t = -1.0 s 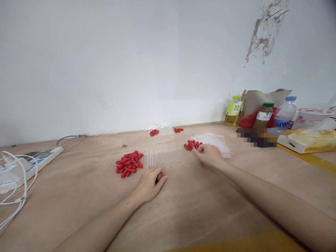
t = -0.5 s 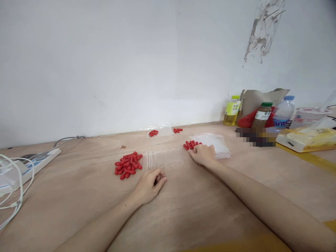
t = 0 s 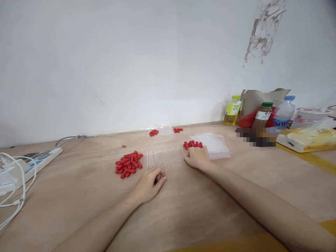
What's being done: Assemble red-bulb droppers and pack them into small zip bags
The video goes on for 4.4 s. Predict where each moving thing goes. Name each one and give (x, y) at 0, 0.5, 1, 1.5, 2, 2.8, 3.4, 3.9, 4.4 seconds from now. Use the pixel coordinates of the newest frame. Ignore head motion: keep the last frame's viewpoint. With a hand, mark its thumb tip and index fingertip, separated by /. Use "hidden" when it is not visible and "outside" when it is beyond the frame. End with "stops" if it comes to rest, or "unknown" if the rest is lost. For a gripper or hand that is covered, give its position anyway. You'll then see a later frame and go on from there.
clear glass dropper tube: hidden (183, 143) (174, 171) (175, 169) (177, 167) (174, 174) (173, 179) (172, 174) (199, 151)
red rubber bulb: hidden hidden hidden (127, 152) (165, 170) (165, 177) (162, 183) (163, 176) (193, 141)
left hand: (165, 177)/(164, 180) (165, 178)/(165, 179) (136, 154)/(135, 154) (137, 150)/(136, 149) (165, 175)/(161, 174) (168, 177)/(171, 180) (170, 183)/(170, 185) (167, 177)/(171, 173) (166, 178)/(168, 178)
right hand: (187, 154)/(189, 157) (185, 147)/(187, 149) (181, 170)/(176, 171) (182, 169)/(179, 170) (183, 169)/(181, 169) (181, 173)/(175, 175) (178, 178)/(176, 181) (178, 176)/(175, 176) (197, 147)/(197, 150)

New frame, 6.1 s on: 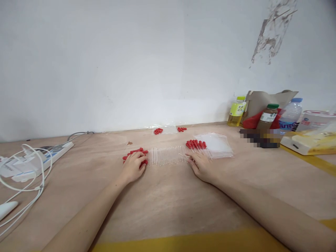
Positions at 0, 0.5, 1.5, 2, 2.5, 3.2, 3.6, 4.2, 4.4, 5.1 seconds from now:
clear glass dropper tube: (187, 156) (185, 159) (178, 167) (178, 171) (177, 173) (176, 173) (198, 147) (203, 150) hidden hidden
red rubber bulb: hidden (140, 151) (168, 167) (168, 172) (166, 174) (168, 173) (193, 138) (198, 141) hidden hidden
left hand: (145, 163)/(149, 161) (147, 152)/(147, 151) (170, 170)/(171, 167) (172, 172)/(173, 176) (172, 175)/(173, 177) (172, 175)/(172, 174) (168, 174)/(170, 174) (168, 174)/(171, 174) (169, 174)/(171, 174) (150, 165)/(150, 166)
right hand: (191, 161)/(186, 156) (190, 161)/(186, 161) (183, 169)/(182, 170) (183, 170)/(180, 172) (182, 172)/(182, 174) (180, 174)/(180, 176) (199, 148)/(199, 152) (202, 147)/(204, 149) (197, 147)/(198, 150) (186, 149)/(188, 151)

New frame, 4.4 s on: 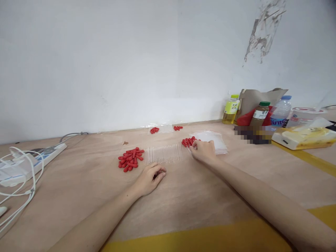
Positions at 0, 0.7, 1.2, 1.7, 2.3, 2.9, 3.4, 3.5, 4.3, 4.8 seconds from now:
clear glass dropper tube: hidden hidden (186, 154) (179, 162) (176, 166) (175, 172) (175, 175) (174, 175) (193, 145) hidden
red rubber bulb: hidden hidden hidden (163, 167) (165, 166) (166, 175) (166, 177) (166, 176) (188, 137) hidden
left hand: (164, 173)/(166, 173) (146, 164)/(145, 166) (138, 166)/(139, 168) (163, 168)/(161, 163) (166, 170)/(168, 164) (169, 176)/(172, 180) (170, 178)/(172, 181) (170, 176)/(172, 179) (165, 173)/(167, 173) (165, 173)/(168, 173)
right hand: (192, 146)/(193, 148) (182, 148)/(183, 150) (190, 157)/(185, 151) (185, 165)/(183, 165) (182, 169)/(179, 170) (180, 171)/(177, 174) (178, 174)/(180, 180) (177, 173)/(178, 179) (192, 143)/(195, 149) (189, 146)/(192, 150)

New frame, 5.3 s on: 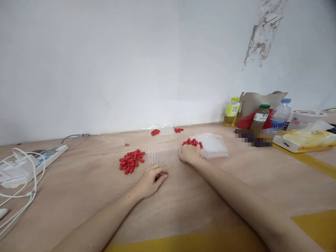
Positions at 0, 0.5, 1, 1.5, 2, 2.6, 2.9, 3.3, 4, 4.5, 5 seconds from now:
clear glass dropper tube: hidden (186, 153) (187, 157) (183, 161) (180, 168) (177, 170) (177, 174) (177, 175) (189, 157) (194, 151) hidden
red rubber bulb: hidden hidden hidden (161, 170) (166, 170) (167, 170) (168, 174) (167, 178) (183, 149) (189, 143) hidden
left hand: (166, 175)/(169, 175) (142, 162)/(140, 165) (135, 163)/(129, 169) (159, 171)/(156, 174) (166, 171)/(167, 172) (168, 171)/(172, 170) (170, 175)/(172, 177) (171, 178)/(173, 180) (166, 174)/(167, 169) (167, 175)/(168, 176) (166, 176)/(168, 176)
right hand: (181, 152)/(183, 154) (186, 153)/(185, 152) (190, 160)/(186, 158) (190, 162)/(186, 163) (186, 169)/(184, 170) (182, 172)/(180, 174) (182, 173)/(179, 176) (181, 173)/(181, 178) (190, 156)/(191, 161) (196, 146)/(198, 150) (180, 151)/(182, 149)

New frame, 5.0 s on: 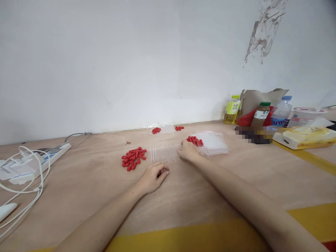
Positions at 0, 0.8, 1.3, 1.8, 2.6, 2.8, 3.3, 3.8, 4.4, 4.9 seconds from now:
clear glass dropper tube: hidden (181, 145) (186, 157) (180, 164) (181, 171) (180, 171) (176, 170) (192, 150) hidden hidden
red rubber bulb: hidden hidden (143, 157) (170, 166) (172, 173) (171, 172) (168, 170) (187, 142) hidden hidden
left hand: (167, 172)/(169, 172) (130, 170)/(129, 168) (144, 161)/(146, 156) (171, 170)/(173, 167) (175, 173)/(178, 177) (175, 173)/(176, 178) (172, 171)/(175, 172) (170, 172)/(172, 171) (169, 173)/(172, 172) (137, 165)/(134, 165)
right hand: (181, 149)/(183, 146) (183, 148)/(182, 147) (191, 159)/(188, 159) (186, 167)/(184, 167) (185, 170)/(181, 172) (185, 170)/(182, 173) (180, 171)/(180, 175) (192, 154)/(195, 160) (183, 147)/(187, 152) (180, 151)/(182, 155)

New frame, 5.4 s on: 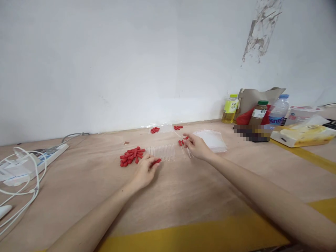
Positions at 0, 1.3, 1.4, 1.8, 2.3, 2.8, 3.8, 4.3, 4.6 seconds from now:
clear glass dropper tube: (181, 137) (177, 171) (177, 172) (174, 169) (191, 145) hidden hidden hidden hidden
red rubber bulb: (157, 161) (167, 174) (167, 174) (166, 170) (186, 136) hidden hidden hidden hidden
red rubber bulb: hidden hidden hidden hidden hidden hidden hidden (148, 152) (160, 161)
left hand: (157, 163)/(159, 162) (171, 175)/(172, 176) (171, 175)/(172, 177) (168, 171)/(175, 167) (167, 171)/(168, 172) (167, 172)/(168, 172) (141, 158)/(143, 156) (149, 154)/(149, 150) (163, 164)/(159, 164)
right hand: (185, 142)/(181, 139) (182, 170)/(181, 173) (181, 171)/(182, 175) (178, 169)/(179, 175) (188, 146)/(191, 154) (183, 146)/(187, 149) unknown

